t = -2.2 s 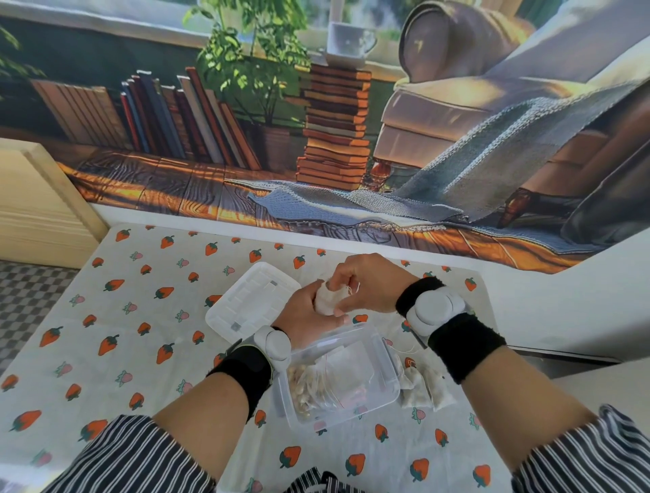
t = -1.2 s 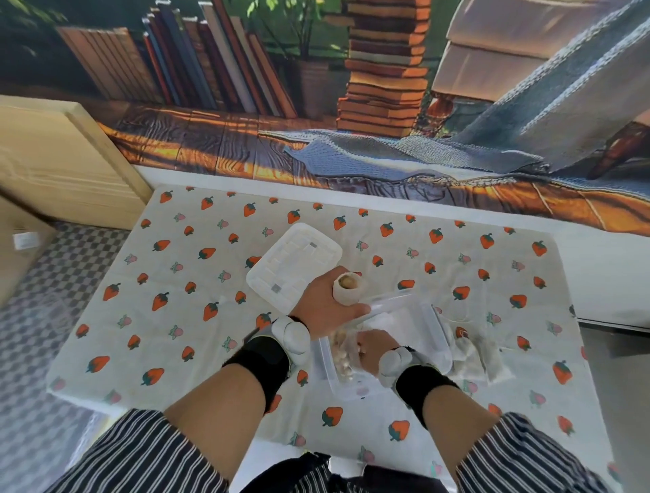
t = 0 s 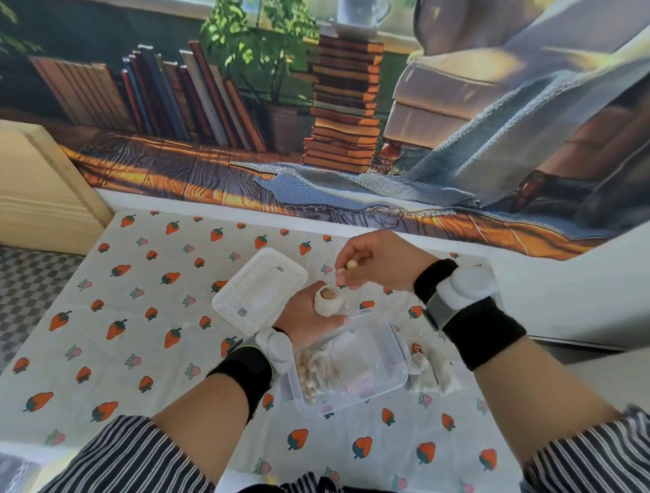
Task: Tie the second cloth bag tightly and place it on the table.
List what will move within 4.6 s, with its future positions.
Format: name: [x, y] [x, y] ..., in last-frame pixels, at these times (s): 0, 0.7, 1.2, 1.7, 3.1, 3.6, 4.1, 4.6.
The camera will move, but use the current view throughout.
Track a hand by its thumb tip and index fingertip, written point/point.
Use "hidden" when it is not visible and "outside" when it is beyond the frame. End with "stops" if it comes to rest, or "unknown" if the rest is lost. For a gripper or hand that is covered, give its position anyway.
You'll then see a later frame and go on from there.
small white cloth bag: [328, 302] [334, 283] [336, 269] [345, 253] [386, 282] [423, 285] [441, 329] [454, 363]
left hand: [348, 318]/[335, 305] [352, 298]/[349, 280] [357, 286]/[346, 273] [368, 271]/[361, 254] [391, 255]/[399, 270] [420, 271]/[428, 272] [431, 297]/[429, 306] [421, 305]/[410, 315]
right hand: [339, 280]/[342, 272] [342, 274]/[336, 267] [352, 264]/[350, 262] [352, 259]/[357, 239] [424, 238]/[417, 247] [414, 280]/[422, 289] [437, 313]/[442, 326] [451, 348]/[452, 354]

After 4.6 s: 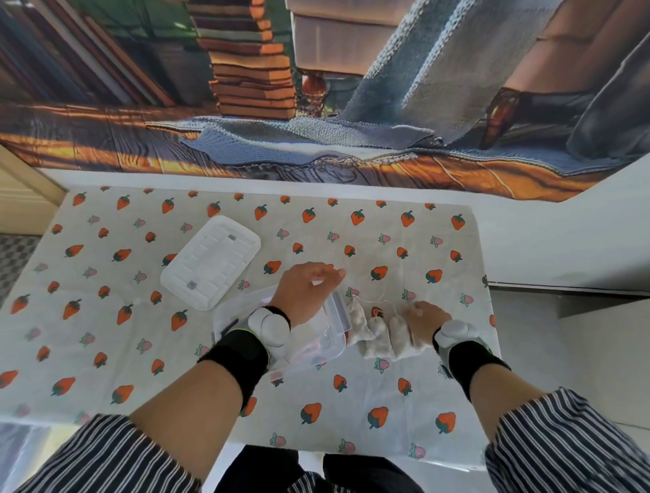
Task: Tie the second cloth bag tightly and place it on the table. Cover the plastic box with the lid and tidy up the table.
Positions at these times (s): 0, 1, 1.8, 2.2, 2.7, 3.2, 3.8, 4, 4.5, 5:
clear plastic box: [284, 330] [282, 327] [294, 312] [296, 319] stops
white plastic lid with grey handle: [211, 262] [211, 262] [211, 262] [211, 262] [212, 256] [225, 212] [282, 280] [288, 286] [284, 311] [283, 309]
left hand: [346, 269]/[343, 280] [214, 318]/[204, 307] [246, 290]/[261, 288] [203, 277]/[198, 271] [190, 286]/[195, 284] [172, 258]/[172, 247] [210, 302]/[213, 278] [217, 319]/[212, 286] [223, 320]/[216, 337] [224, 316]/[214, 317]
right hand: [407, 310]/[413, 315] [322, 297]/[337, 305] [285, 324]/[288, 333] [288, 293]/[288, 289] [281, 261]/[285, 266] [299, 222]/[300, 242] [330, 280]/[327, 266] [334, 275]/[341, 266] [323, 300]/[331, 276] [321, 299]/[348, 281]

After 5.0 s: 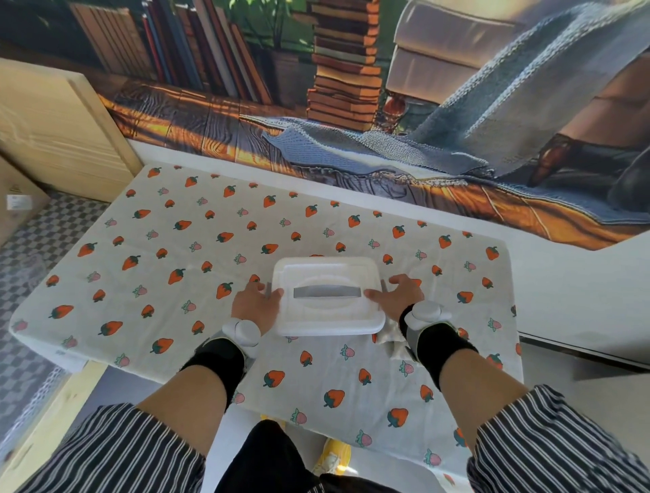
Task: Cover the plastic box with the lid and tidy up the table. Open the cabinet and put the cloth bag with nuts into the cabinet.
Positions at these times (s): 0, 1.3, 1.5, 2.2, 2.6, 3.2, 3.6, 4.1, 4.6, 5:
clear plastic box: [328, 310] [354, 231] [358, 227] [354, 222] stops
white plastic lid with grey handle: [327, 295] [357, 215] [361, 211] stops
left hand: [278, 287]/[264, 289] [328, 211]/[314, 194] [332, 208]/[322, 187] [352, 205]/[349, 197] [406, 275]/[403, 270] [447, 325]/[431, 331] [456, 335]/[438, 329] [622, 329]/[616, 340] outside outside
right hand: [367, 289]/[391, 281] [389, 219]/[401, 218] [394, 218]/[403, 217] [413, 226]/[425, 225] [464, 285]/[467, 284] [446, 329]/[456, 325] [468, 333]/[472, 332] [648, 380]/[632, 383] outside outside

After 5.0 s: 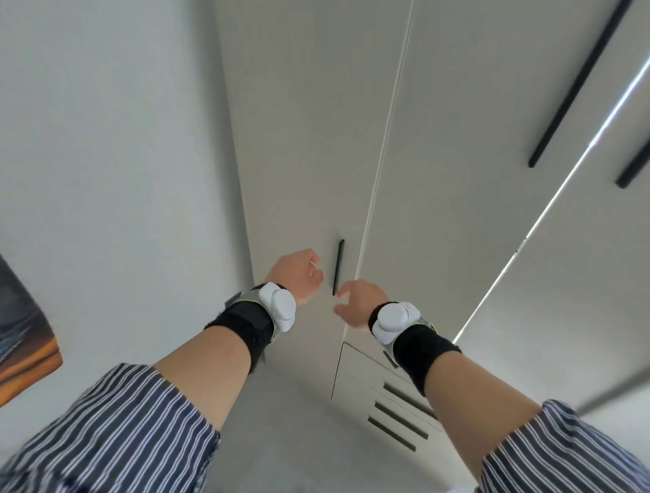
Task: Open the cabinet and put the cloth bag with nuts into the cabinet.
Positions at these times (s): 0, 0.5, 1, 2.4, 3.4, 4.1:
cabinet door with black handle: [310, 173] [313, 177] [307, 170] [153, 158] [165, 163] [165, 163]
left hand: [315, 270]/[319, 263] [340, 244]/[338, 243] [334, 244]/[334, 250] [112, 254]/[110, 270] [59, 304]/[70, 310] outside
right hand: [339, 306]/[339, 295] [370, 278]/[370, 271] [371, 258]/[382, 242] [86, 260]/[127, 217] [124, 294]/[126, 287] outside

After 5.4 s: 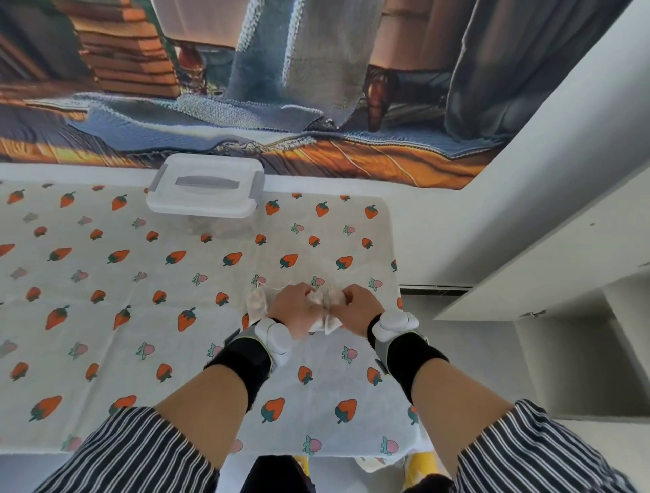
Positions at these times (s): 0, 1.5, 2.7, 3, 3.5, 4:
small white cloth bag: [333, 302] outside hidden hidden hidden hidden
small white cloth bag: [316, 308] outside hidden outside outside outside
right hand: [330, 304]/[339, 306] outside unknown

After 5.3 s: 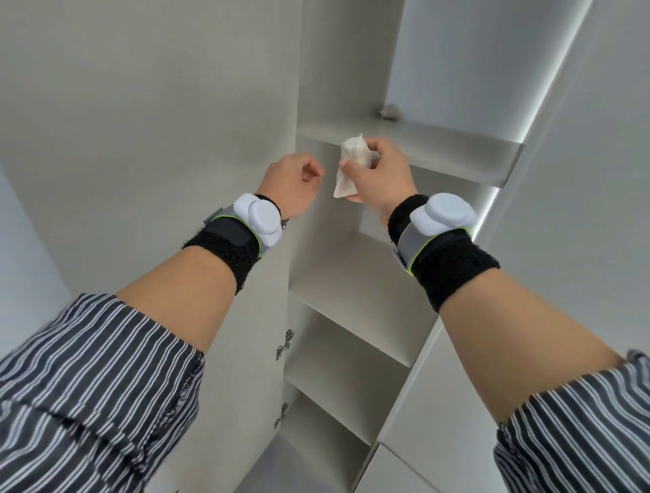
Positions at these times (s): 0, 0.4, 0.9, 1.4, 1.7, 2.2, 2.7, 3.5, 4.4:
small white cloth bag: [351, 165] [343, 227] [357, 245] [362, 231] [360, 232] [357, 233] [357, 233] hidden hidden
left hand: [313, 179]/[322, 178] [320, 218]/[328, 217] [338, 237]/[342, 232] [351, 238]/[351, 233] [350, 239]/[350, 238] [336, 253]/[339, 250] [284, 304]/[288, 305] unknown
right hand: [346, 160]/[356, 149] [335, 225]/[347, 219] [353, 243]/[359, 239] [360, 233]/[366, 227] [356, 236]/[363, 226] [353, 243]/[354, 242] [302, 297]/[300, 295] outside unknown

